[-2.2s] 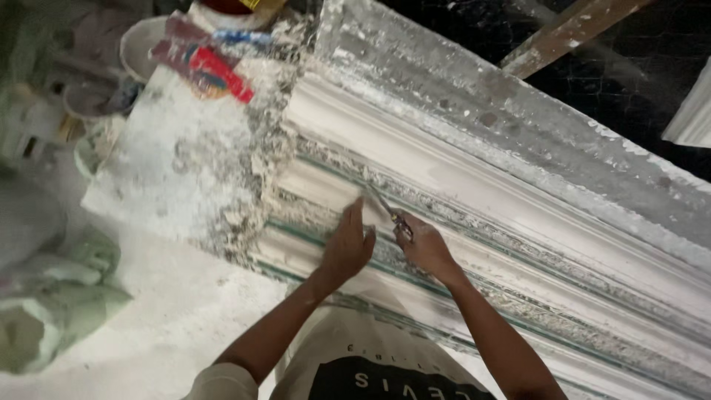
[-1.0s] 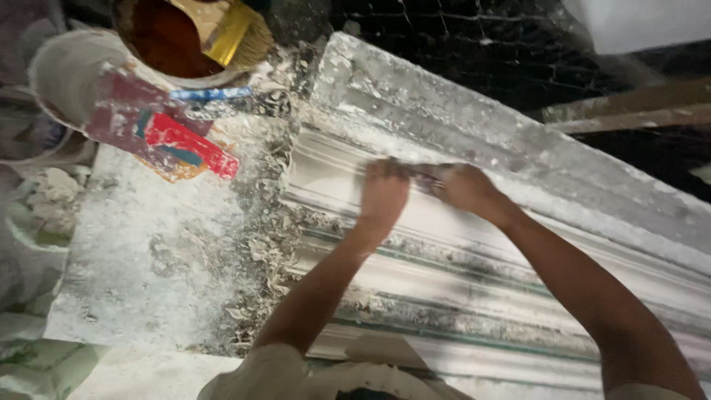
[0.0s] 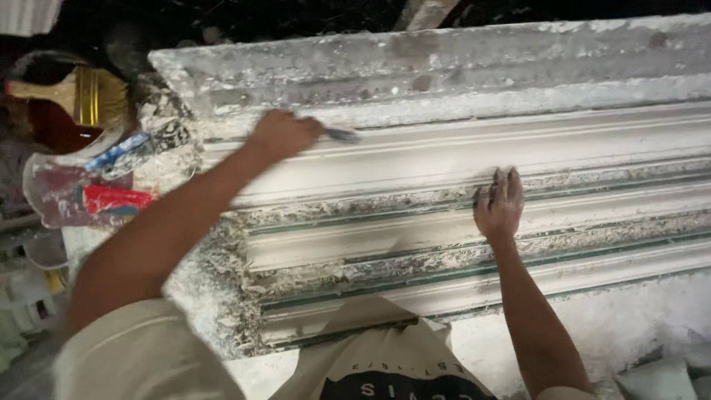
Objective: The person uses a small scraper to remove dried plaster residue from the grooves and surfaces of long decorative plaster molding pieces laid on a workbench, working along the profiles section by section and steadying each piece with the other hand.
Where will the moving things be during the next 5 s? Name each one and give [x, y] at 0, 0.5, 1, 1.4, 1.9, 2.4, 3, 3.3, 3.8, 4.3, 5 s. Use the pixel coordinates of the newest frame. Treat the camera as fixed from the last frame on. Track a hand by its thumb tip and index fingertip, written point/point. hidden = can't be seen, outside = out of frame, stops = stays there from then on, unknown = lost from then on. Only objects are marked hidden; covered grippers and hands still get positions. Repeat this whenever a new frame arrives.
small metal scraper: [333, 133] [333, 127] [434, 119] [440, 120] [521, 105] [616, 109] outside outside outside outside outside
left hand: [305, 134]/[311, 132] [310, 135]/[323, 122] [404, 115]/[405, 111] [419, 121]/[424, 112] [500, 107]/[501, 99] [597, 102]/[598, 98] outside/[709, 102] outside outside outside outside
right hand: [485, 189]/[500, 169] [513, 183]/[528, 166] [538, 185]/[556, 164] [551, 191]/[572, 168] [567, 181]/[593, 157] [607, 187]/[631, 167] outside outside outside outside outside

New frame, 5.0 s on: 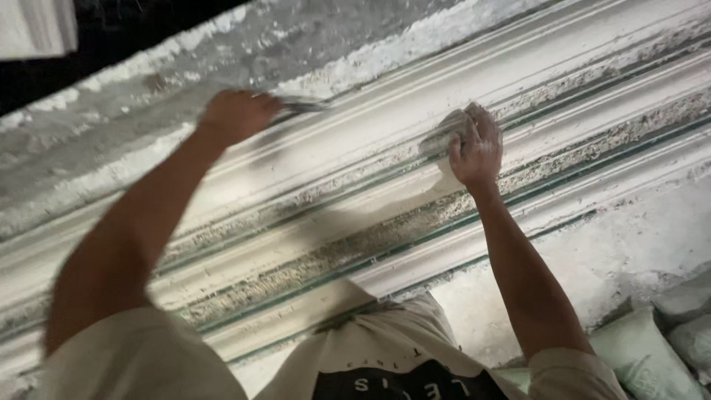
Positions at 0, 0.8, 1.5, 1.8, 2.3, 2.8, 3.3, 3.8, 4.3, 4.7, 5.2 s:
small metal scraper: [295, 106] [447, 33] outside outside outside outside outside outside outside outside [684, 28]
left hand: [269, 113]/[282, 99] [423, 40]/[425, 34] [496, 13]/outside outside outside outside outside outside outside outside [676, 48]/[665, 62]
right hand: [456, 135]/[464, 112] [472, 131]/[485, 96] [680, 37]/[700, 8] [692, 27]/outside [688, 30]/outside [682, 35]/[699, 1] outside outside outside outside outside

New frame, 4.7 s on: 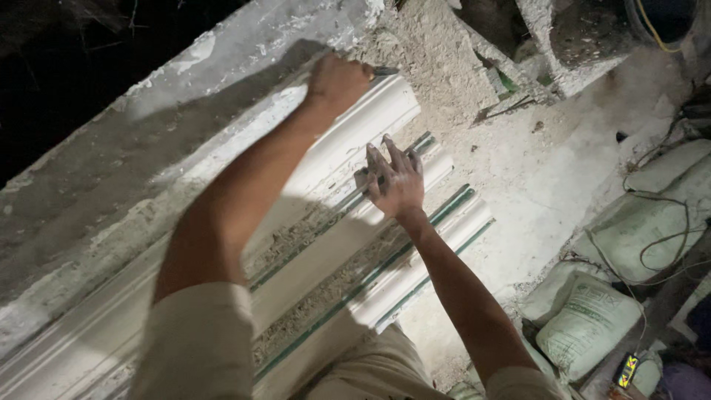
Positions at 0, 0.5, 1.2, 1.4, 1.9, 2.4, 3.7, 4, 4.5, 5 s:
small metal scraper: [379, 71] [292, 250] outside outside outside outside outside outside outside outside
left hand: [357, 77]/[358, 72] [284, 279]/[296, 277] outside outside outside outside outside outside outside outside
right hand: [374, 175]/[372, 143] [371, 188]/[375, 161] outside outside outside outside outside outside outside outside

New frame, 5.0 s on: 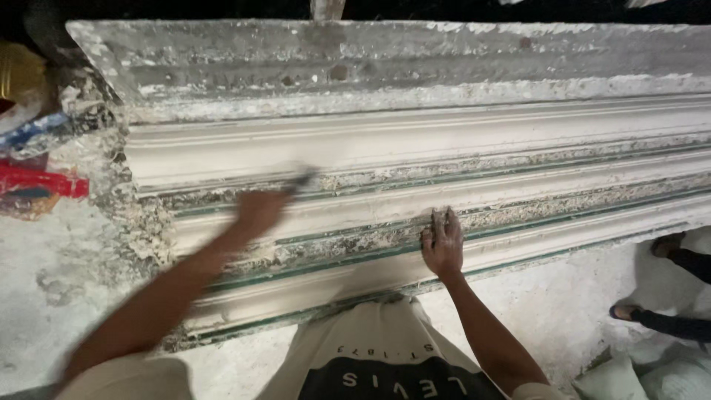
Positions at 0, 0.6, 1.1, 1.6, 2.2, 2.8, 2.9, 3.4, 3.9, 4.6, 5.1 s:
small metal scraper: [298, 182] [310, 184] [427, 171] [360, 178] [421, 170] [514, 159] [505, 159] [552, 153] [472, 166] [484, 169] [490, 169]
left hand: [287, 204]/[300, 184] [295, 208]/[301, 200] [422, 187]/[418, 190] [346, 199]/[352, 187] [414, 194]/[418, 181] [507, 180]/[506, 174] [495, 174]/[500, 167] [541, 168]/[543, 165] [460, 190]/[470, 178] [473, 192]/[478, 182] [478, 192]/[485, 181]
right hand: [428, 231]/[436, 210] [449, 230]/[459, 212] [448, 230]/[458, 212] [441, 233]/[455, 213] [552, 216]/[561, 202] [558, 216]/[568, 198] [556, 216]/[566, 197] [547, 215]/[558, 199] [559, 211]/[567, 198] [546, 207]/[566, 190] [532, 200]/[550, 184]

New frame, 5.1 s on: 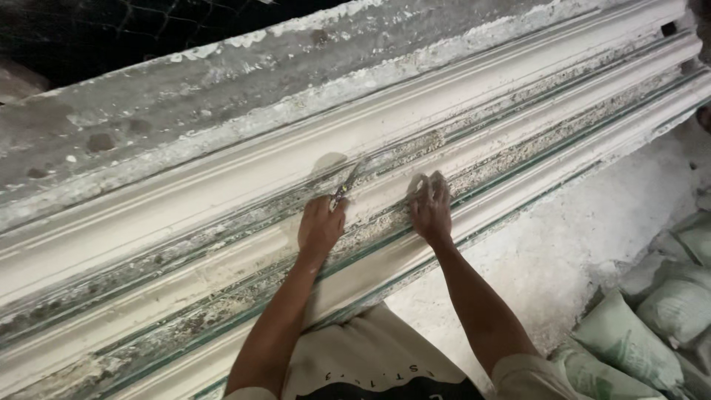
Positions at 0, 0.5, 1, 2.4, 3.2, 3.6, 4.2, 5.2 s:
small metal scraper: [345, 184] [350, 185] [342, 181] [404, 143] [386, 150] [478, 113] [411, 141] [455, 120]
left hand: [341, 213]/[343, 200] [338, 214]/[340, 194] [333, 209]/[330, 187] [413, 168]/[410, 145] [384, 172]/[384, 160] [470, 135]/[470, 132] [400, 166]/[405, 154] [457, 127]/[457, 126]
right hand: [413, 198]/[426, 175] [410, 196]/[425, 175] [404, 199]/[422, 177] [486, 168]/[503, 148] [497, 159]/[508, 137] [504, 158]/[511, 136] [502, 157]/[512, 137] [551, 112]/[548, 94]

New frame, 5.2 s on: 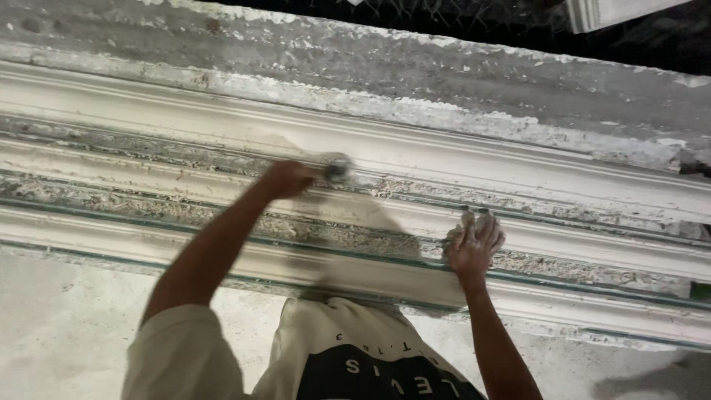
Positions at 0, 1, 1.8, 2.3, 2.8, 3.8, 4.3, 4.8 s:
small metal scraper: [329, 172] [387, 177] [379, 177] [433, 188] [368, 178] [497, 199] [443, 190] [469, 194]
left hand: [324, 178]/[333, 180] [371, 188]/[385, 187] [362, 189]/[370, 187] [416, 200]/[423, 199] [360, 199]/[364, 189] [481, 216]/[484, 215] [423, 202]/[434, 199] [450, 209]/[457, 206]
right hand: [459, 230]/[472, 213] [473, 219]/[487, 203] [475, 223]/[487, 207] [476, 225]/[489, 210] [475, 226]/[487, 210] [490, 245]/[514, 232] stops

